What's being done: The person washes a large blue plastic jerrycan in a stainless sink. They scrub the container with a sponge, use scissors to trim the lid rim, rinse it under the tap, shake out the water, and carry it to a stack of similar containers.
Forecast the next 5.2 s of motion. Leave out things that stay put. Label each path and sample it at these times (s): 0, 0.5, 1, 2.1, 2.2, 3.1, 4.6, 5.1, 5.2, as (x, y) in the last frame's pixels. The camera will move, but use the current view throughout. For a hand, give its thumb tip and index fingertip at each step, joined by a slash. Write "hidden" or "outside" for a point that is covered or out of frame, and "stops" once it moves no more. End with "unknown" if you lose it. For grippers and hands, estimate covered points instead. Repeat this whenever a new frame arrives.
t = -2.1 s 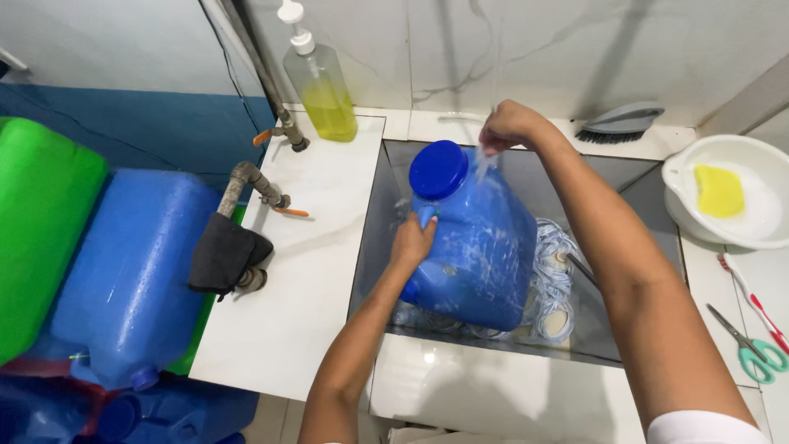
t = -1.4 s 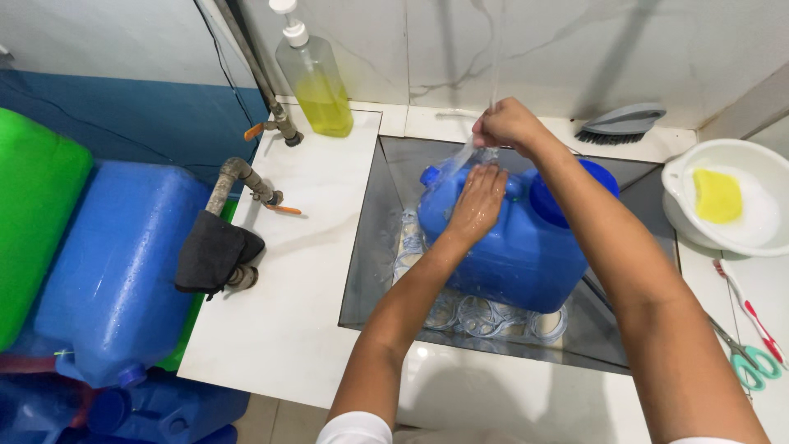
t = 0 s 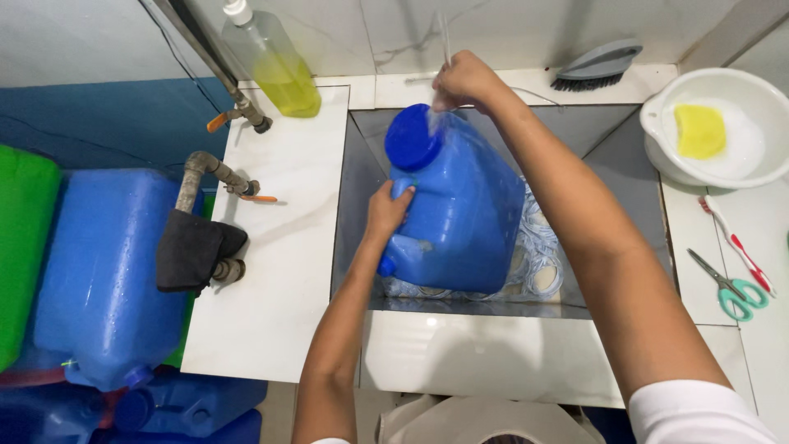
blue jerrycan with green tie on handle: (454, 210) (496, 214) (530, 220) (481, 233) (481, 240) (471, 227) (455, 211) (476, 203) (495, 205)
dark blue round screw lid: (413, 137) (538, 141) (591, 168) (478, 96) (445, 104) (499, 113) (283, 225) stops
red and white toothbrush: (735, 242) (735, 242) (735, 242) (735, 242) (735, 242) (735, 242) (735, 242) (735, 242) (702, 230)
left hand: (413, 186)/(403, 190) (491, 194)/(482, 177) (529, 190)/(525, 173) (458, 223)/(466, 212) (461, 230)/(468, 218) (476, 183)/(454, 165) (429, 182)/(415, 175) (460, 180)/(453, 185) (489, 189)/(479, 191)
right hand: (437, 81)/(439, 91) (515, 187)/(507, 137) (543, 159)/(554, 156) (498, 80)/(496, 71) (464, 73)/(461, 69) (480, 98)/(468, 90) (439, 96)/(432, 104) (668, 201)/(674, 198) (710, 226)/(709, 225)

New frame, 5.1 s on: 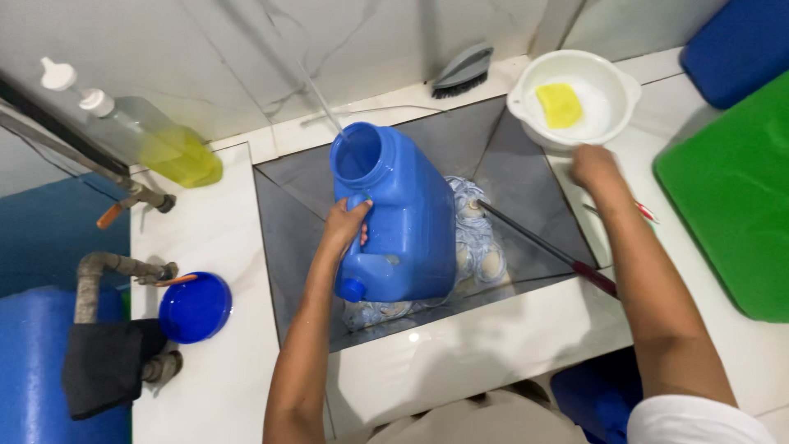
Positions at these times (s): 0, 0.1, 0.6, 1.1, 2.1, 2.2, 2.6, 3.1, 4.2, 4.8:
blue jerrycan with green tie on handle: (394, 220) (414, 216) (499, 249) (498, 251) (463, 226) (438, 214) (399, 214) (386, 203) (304, 183) (230, 180)
red and white toothbrush: (641, 207) (607, 186) (622, 226) (582, 274) (616, 175) (620, 179) (607, 184) stops
left hand: (371, 201)/(367, 208) (401, 203)/(394, 207) (526, 269)/(511, 255) (526, 272)/(513, 257) (480, 228)/(464, 214) (443, 209)/(422, 199) (368, 192)/(355, 200) (352, 175)/(338, 165) (279, 271)/(305, 262) (173, 360)/(198, 323)
right hand: (571, 167)/(575, 163) (614, 180)/(613, 179) (629, 233)/(629, 235) (587, 277)/(587, 281) (624, 182)/(626, 184) (625, 188)/(629, 182) (389, 119)/(379, 125) (331, 117)/(326, 125) (252, 97)/(230, 45) (202, 11)/outside

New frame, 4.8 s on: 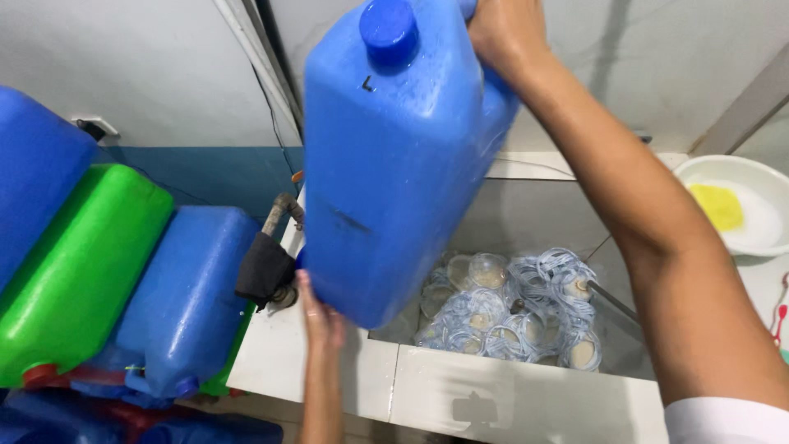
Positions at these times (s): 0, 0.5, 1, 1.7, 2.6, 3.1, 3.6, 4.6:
blue jerrycan with green tie on handle: (401, 154) (402, 164) (411, 169) (564, 186) (620, 202) (616, 211) (626, 212) (585, 186)
thin orange valve lever: (322, 231) (322, 231) (322, 231) (322, 231) (303, 219) (321, 231) (328, 235) hidden
left hand: (300, 276)/(320, 265) (299, 273)/(320, 268) (306, 268)/(330, 263) (356, 147)/(342, 138) (314, 209)/(307, 205) (325, 218)/(299, 209) (356, 241)/(340, 225) (335, 207)/(336, 193)
right hand: (441, 29)/(467, 14) (429, 43)/(454, 31) (435, 56)/(453, 44) (537, 233)/(540, 217) (548, 250)/(551, 233) (553, 249)/(555, 232) (553, 251)/(554, 233) (633, 216)/(632, 193)

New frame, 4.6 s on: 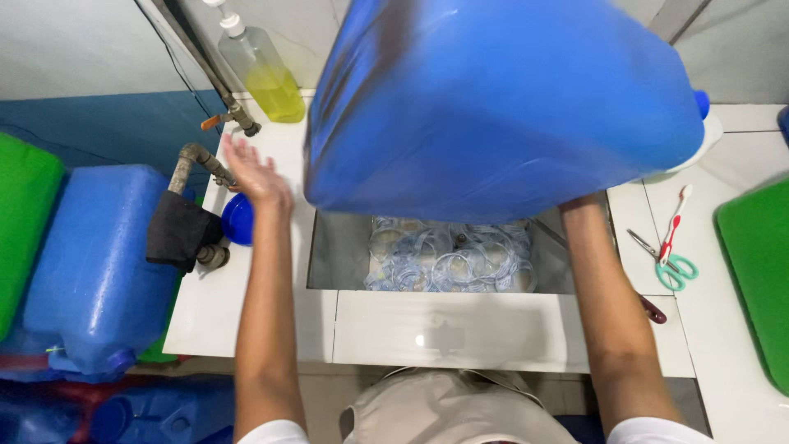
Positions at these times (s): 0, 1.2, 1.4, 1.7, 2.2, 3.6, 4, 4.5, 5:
blue jerrycan with green tie on handle: (499, 105) (424, 202) (390, 186) (391, 176) (437, 168) (484, 206) (500, 237) (509, 243) (509, 243)
dark blue round screw lid: (242, 220) (242, 220) (242, 220) (242, 220) (242, 220) (242, 220) (242, 220) (307, 185) (409, 98)
left hand: (227, 146)/(230, 130) (388, 185)/(383, 180) (369, 149)/(348, 162) (375, 128)/(347, 145) (419, 118)/(392, 133) (463, 192)/(459, 181) (526, 229)/(520, 210) (326, 185)/(324, 181) (414, 115)/(415, 101)
right hand: (545, 135)/(545, 110) (514, 182)/(511, 170) (518, 160)/(527, 152) (515, 160)/(526, 153) (520, 177)/(525, 173) (540, 83)/(529, 85) (426, 76)/(423, 83) (400, 68)/(396, 76) (413, 94)/(404, 79)

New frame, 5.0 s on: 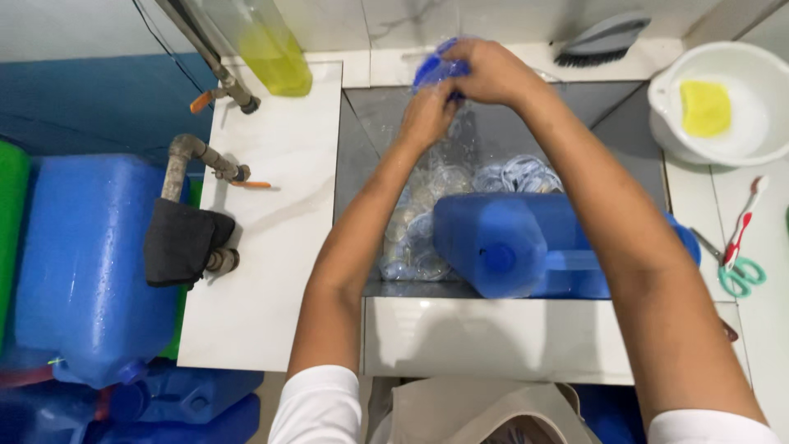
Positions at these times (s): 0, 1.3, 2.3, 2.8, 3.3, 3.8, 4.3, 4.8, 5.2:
blue jerrycan with green tie on handle: (549, 244) (549, 244) (545, 235) (375, 337) outside outside outside stops
dark blue round screw lid: (441, 72) (660, 267) (660, 240) outside outside outside outside stops
left hand: (456, 101)/(457, 83) (449, 173)/(441, 163) (554, 246)/(538, 232) (305, 420)/(291, 396) outside outside outside outside outside
right hand: (460, 77)/(447, 56) (689, 238)/(677, 230) (706, 270)/(665, 278) unknown

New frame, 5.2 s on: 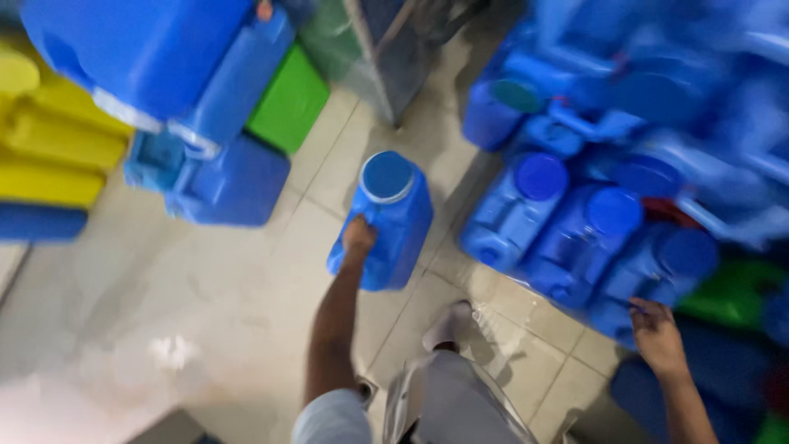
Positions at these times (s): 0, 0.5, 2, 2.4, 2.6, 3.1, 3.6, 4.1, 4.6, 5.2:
blue jerrycan with white-rimmed lid: (382, 224) outside outside outside outside outside outside outside outside outside
clear plastic lid seal: (387, 200) outside outside outside outside outside outside outside outside outside
left hand: (378, 220)/(367, 214) outside outside outside outside outside outside outside outside outside
right hand: (628, 305)/(627, 291) outside outside outside outside outside outside outside outside outside

